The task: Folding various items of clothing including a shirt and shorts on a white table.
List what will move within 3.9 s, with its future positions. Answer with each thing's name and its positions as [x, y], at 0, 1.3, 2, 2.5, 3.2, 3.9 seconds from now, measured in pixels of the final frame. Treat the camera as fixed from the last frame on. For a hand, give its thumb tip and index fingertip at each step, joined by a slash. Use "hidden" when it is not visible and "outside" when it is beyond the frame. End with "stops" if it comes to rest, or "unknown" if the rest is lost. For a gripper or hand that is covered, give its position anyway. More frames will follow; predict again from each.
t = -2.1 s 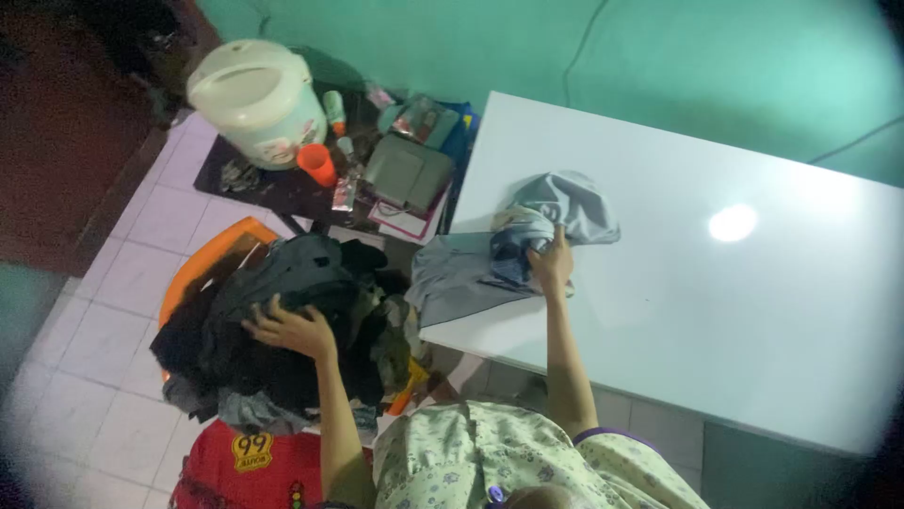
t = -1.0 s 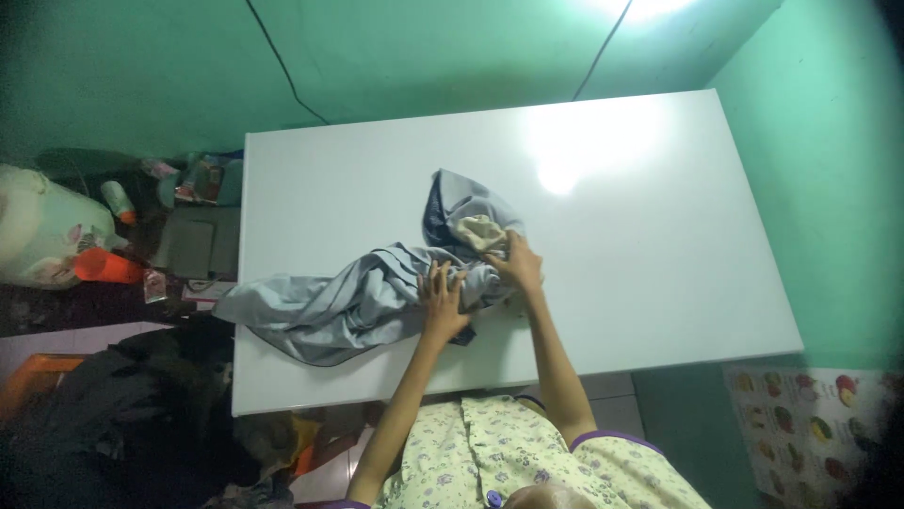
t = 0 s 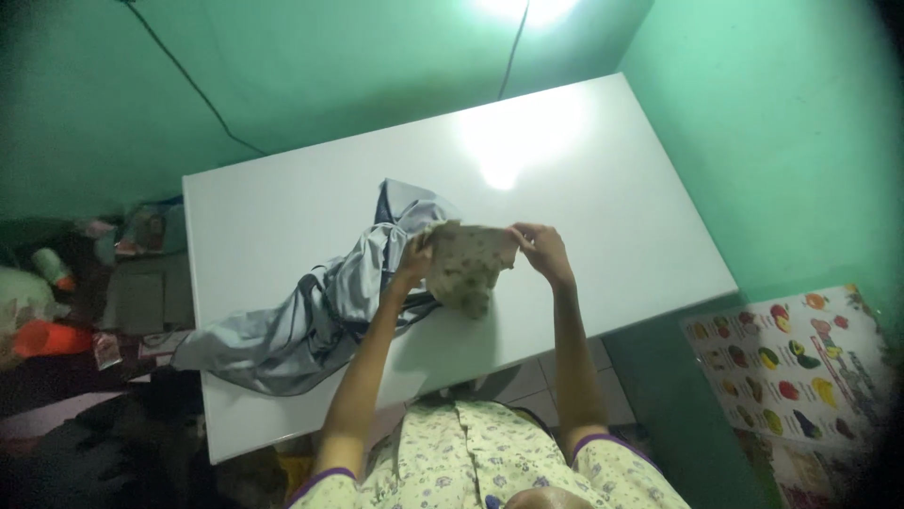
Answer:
cream floral underwear shorts: [468, 263] [529, 234] [536, 251] [689, 113] [602, 203] [570, 205]
left hand: [432, 240]/[436, 230] [470, 293]/[466, 273] [451, 230]/[447, 229] [473, 195]/[461, 186] [480, 243]/[472, 242] [493, 221]/[472, 215]
right hand: [507, 228]/[506, 232] [557, 276]/[567, 263] [526, 201]/[527, 206] [574, 182]/[587, 166] [562, 233]/[570, 222] [536, 218]/[554, 211]

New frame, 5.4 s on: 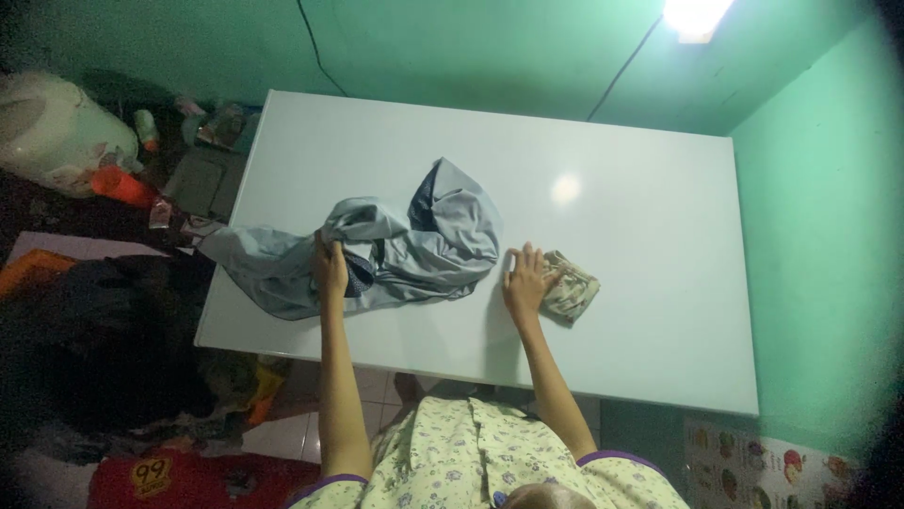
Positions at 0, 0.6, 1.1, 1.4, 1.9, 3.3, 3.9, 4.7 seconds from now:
navy garment with light grey inside: [374, 254] [392, 224] [423, 230] [427, 231] [422, 229] [428, 223] [429, 228] [446, 243]
cream floral underwear shorts: [568, 287] [586, 272] stops
left hand: [337, 237]/[327, 234] [279, 192]/[282, 189] [317, 194]/[288, 172] [407, 245]/[406, 237] [436, 242]/[434, 247] [413, 221]/[413, 220] [425, 238]/[441, 243] [427, 223]/[445, 227]
right hand: [503, 269]/[505, 246] [548, 190]/[552, 205] [564, 229]/[592, 226] [528, 254]/[540, 230] [528, 219]/[533, 216] [471, 251]/[479, 261] [443, 256]/[439, 247] [447, 235]/[433, 224]

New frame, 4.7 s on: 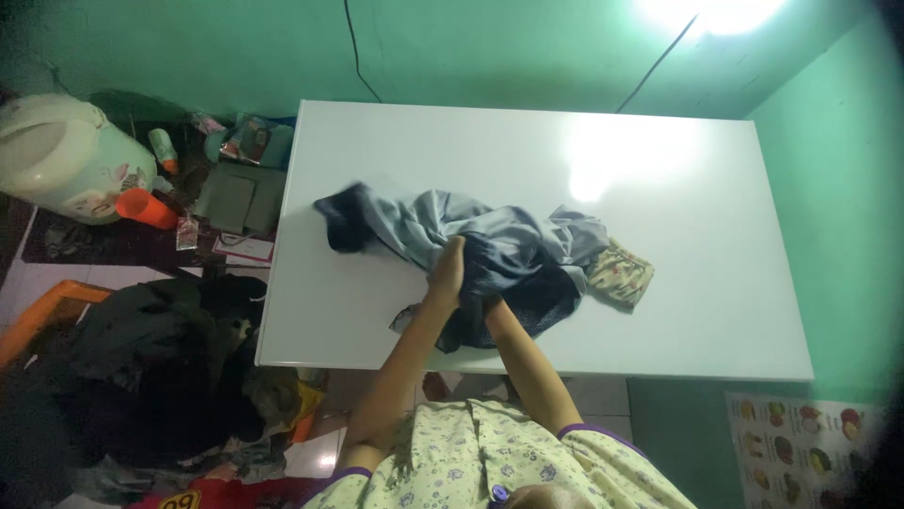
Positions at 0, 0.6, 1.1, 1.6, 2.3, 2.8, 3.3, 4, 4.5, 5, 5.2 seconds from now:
navy garment with light grey inside: [477, 254] [460, 277] [466, 274] [457, 279] [465, 280] [467, 281] [471, 281] [482, 288] [448, 282] [434, 273] [434, 247]
cream floral underwear shorts: [620, 276] [620, 276] [620, 276] [620, 276] [620, 276] [620, 276] [620, 276] [620, 276] [652, 301] stops
left hand: [456, 236]/[474, 238] [403, 234]/[367, 199] [375, 228]/[353, 205] [458, 276]/[451, 251] [412, 238]/[409, 226] [451, 248]/[447, 229] [474, 251]/[474, 233] [495, 244]/[476, 190] [370, 238]/[371, 240] [338, 198]/[338, 181] [290, 148]/[308, 135]
right hand: [475, 245]/[459, 234] [467, 253]/[468, 237] [557, 219]/[557, 204] [478, 271]/[494, 270] [523, 225]/[508, 229] [502, 242]/[515, 231] [480, 275]/[483, 262] [515, 205]/[518, 214] [625, 291]/[636, 273] [533, 262]/[542, 252] [626, 189]/[603, 182]

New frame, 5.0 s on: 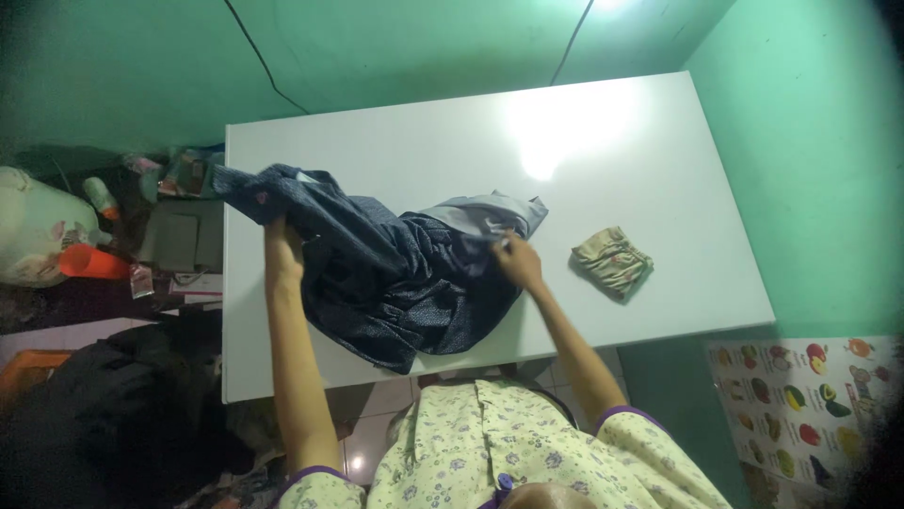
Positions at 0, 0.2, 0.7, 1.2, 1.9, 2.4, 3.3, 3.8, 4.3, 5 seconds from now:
navy garment with light grey inside: [395, 271] [390, 246] [419, 163] [457, 193] [459, 191] [453, 186] [482, 218] [491, 221] [503, 222] [497, 227]
left hand: [281, 212]/[280, 195] [221, 168]/[238, 152] [135, 224]/[151, 176] [198, 267]/[217, 247] [246, 272]/[222, 265] [266, 265]/[232, 252] [268, 211]/[275, 213] [325, 260]/[309, 254] [391, 276]/[362, 279] [256, 258]/[235, 260]
right hand: [492, 245]/[501, 234] [568, 160]/[546, 156] [666, 123]/[668, 115] [627, 200]/[626, 211] [605, 203]/[619, 203] [601, 148]/[614, 139] [694, 123]/[693, 132] [592, 182]/[604, 181] [572, 175]/[584, 175] [714, 146]/[714, 146]

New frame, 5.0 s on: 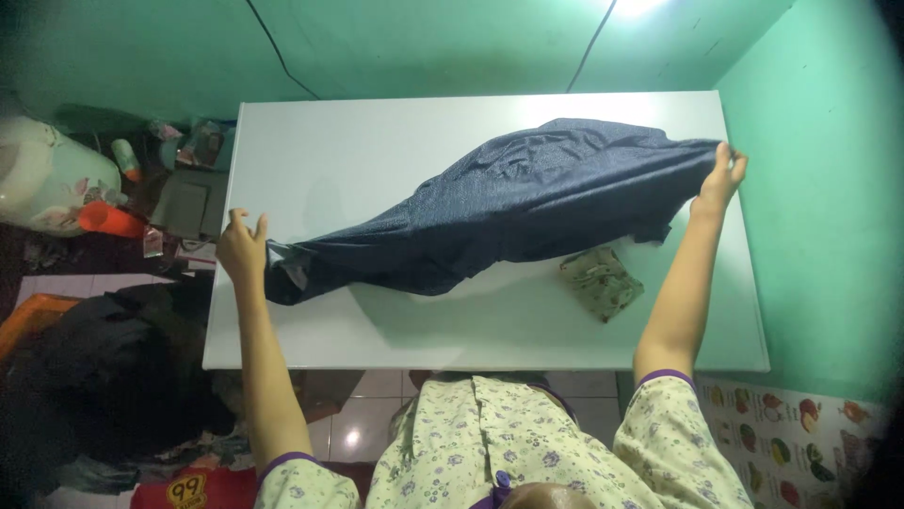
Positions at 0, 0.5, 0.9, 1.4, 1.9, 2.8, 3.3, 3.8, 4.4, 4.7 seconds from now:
navy garment with light grey inside: [501, 205] [491, 207] [488, 206] [481, 209] [476, 200] [473, 179] [463, 203] [471, 210] [471, 229] [478, 237]
left hand: [266, 215]/[245, 215] [340, 266]/[322, 270] [330, 245]/[326, 251] [255, 212]/[255, 213] [289, 188]/[294, 181] [270, 242]/[255, 244] [505, 251]/[504, 209] [459, 256]/[469, 256] [324, 223]/[302, 200] [319, 249]/[278, 232]
right hand: [728, 142]/[728, 142] [641, 200]/[639, 187] [584, 207]/[590, 199] [579, 224]/[591, 193] [592, 170]/[578, 155] [620, 212]/[629, 205] [534, 254]/[527, 235] [570, 199]/[568, 221] [544, 197]/[547, 200] [572, 232]/[597, 244]

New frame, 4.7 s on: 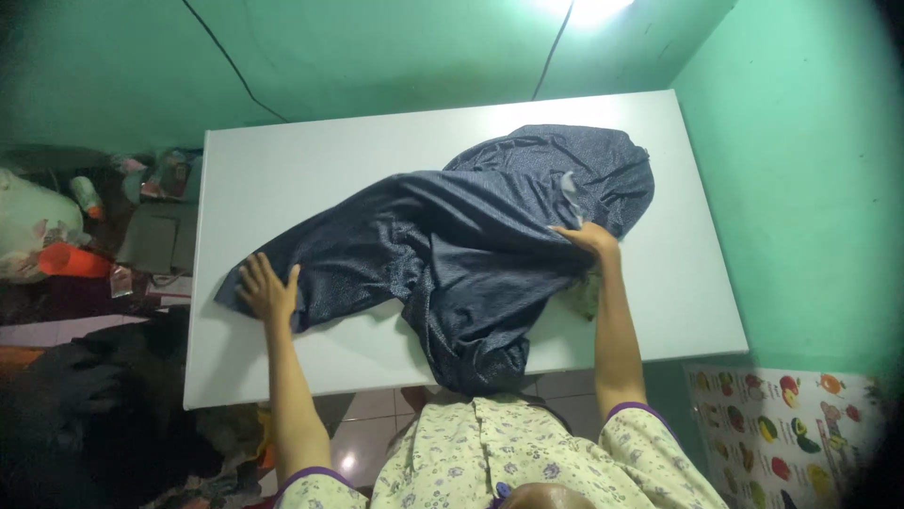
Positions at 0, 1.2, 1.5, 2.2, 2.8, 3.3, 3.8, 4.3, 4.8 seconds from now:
navy garment with light grey inside: [459, 240] [470, 251] [463, 248] [473, 43] [478, 166] [477, 216] [467, 225] [468, 228] [479, 230]
left hand: [299, 264]/[255, 250] [244, 227]/[234, 229] [191, 215]/[187, 209] outside [210, 259]/[184, 252] [251, 313]/[250, 316] [251, 324]/[218, 315] [257, 260]/[230, 259] [406, 101]/[387, 110]
right hand: [550, 228]/[575, 239] [553, 205]/[556, 185] [589, 239]/[590, 221] outside [642, 177]/[650, 171] [621, 256]/[609, 241] [647, 254]/[638, 254] [532, 172]/[537, 154] [466, 181]/[485, 147]

